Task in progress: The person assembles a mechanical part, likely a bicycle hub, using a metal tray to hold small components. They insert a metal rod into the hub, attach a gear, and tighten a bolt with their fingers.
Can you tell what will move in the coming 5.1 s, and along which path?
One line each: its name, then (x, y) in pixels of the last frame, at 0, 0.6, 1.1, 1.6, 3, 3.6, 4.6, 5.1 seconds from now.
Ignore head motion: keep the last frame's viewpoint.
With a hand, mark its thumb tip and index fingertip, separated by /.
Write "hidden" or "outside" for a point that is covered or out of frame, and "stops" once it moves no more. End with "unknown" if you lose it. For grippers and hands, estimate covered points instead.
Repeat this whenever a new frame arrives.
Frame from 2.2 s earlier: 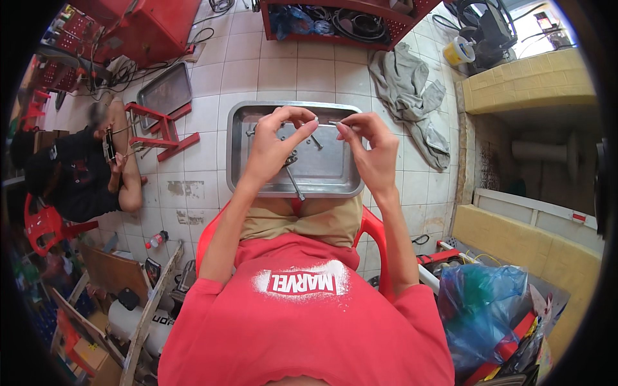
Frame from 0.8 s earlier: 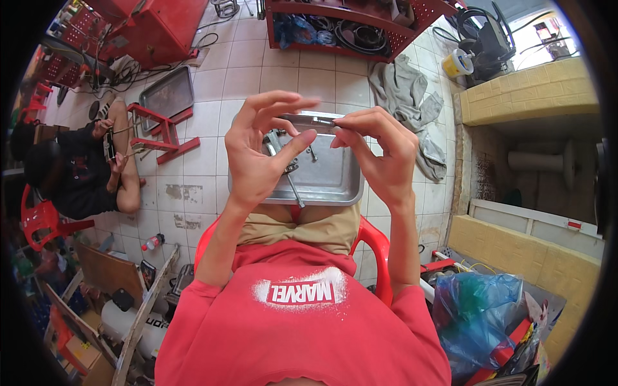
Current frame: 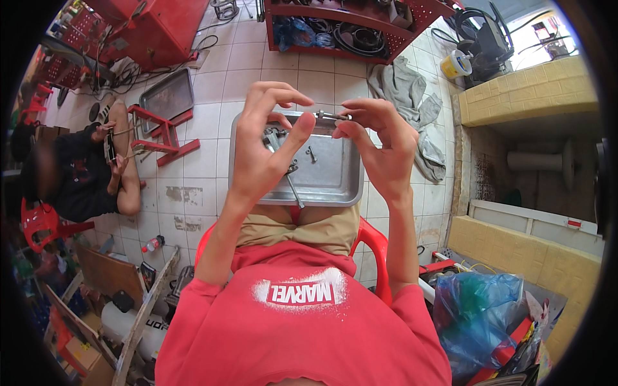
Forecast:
long steel bolt: (333, 117) (332, 112) (323, 117) (324, 121) (313, 114) (314, 124) (314, 124) (317, 129)
left hand: (308, 110)/(306, 108) (308, 102)/(310, 100) (313, 119)/(306, 112) (314, 120)/(304, 111) (295, 119)/(293, 123) (296, 118)/(290, 122) (300, 124)/(296, 124) (303, 127)/(299, 127)
right hand: (339, 125)/(346, 108) (340, 119)/(349, 111) (332, 118)/(344, 115) (330, 128)/(342, 122) (300, 126)/(328, 93) (300, 139)/(311, 115) (324, 117)/(322, 113) (312, 142)/(318, 123)

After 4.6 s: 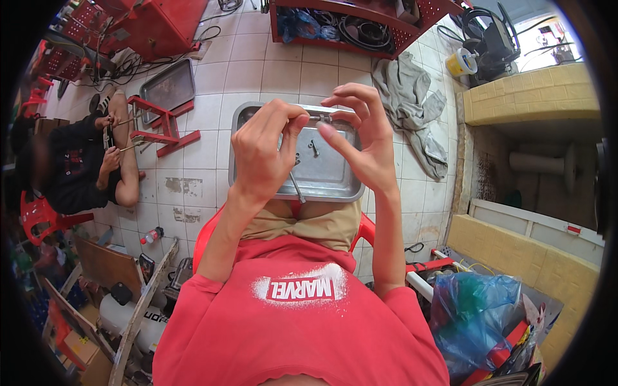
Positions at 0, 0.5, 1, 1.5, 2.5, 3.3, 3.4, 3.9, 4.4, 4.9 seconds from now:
long steel bolt: (318, 118) (321, 122) (318, 123) (315, 130) (328, 151) (334, 126) (331, 127) (331, 136) (327, 159) (326, 172)
small steel nut: (309, 146) (309, 146) (309, 146) (309, 146) hidden (316, 120) (315, 120) (321, 135) hidden hidden
left hand: (303, 117)/(299, 117) (306, 120)/(302, 120) (308, 119)/(301, 119) (306, 132)/(302, 127) (310, 140)/(305, 136) (310, 129)/(306, 113) (309, 129)/(305, 115) (313, 138)/(314, 133) (314, 155)/(308, 156) (312, 164)/(307, 160)
right hand: (328, 111)/(327, 106) (315, 136)/(321, 116) (320, 134)/(325, 120) (321, 137)/(326, 134) (321, 152)/(329, 150) (347, 138)/(352, 130) (347, 139)/(351, 131) (347, 145)/(349, 138) (342, 165)/(346, 160) (340, 179)/(345, 175)

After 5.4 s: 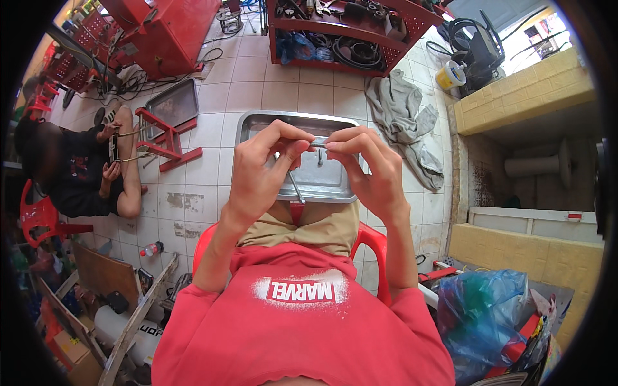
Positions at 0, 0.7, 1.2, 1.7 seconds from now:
left hand: (307, 146)/(306, 139) (303, 143)/(312, 128) (310, 143)/(317, 124) (306, 141)/(301, 122)

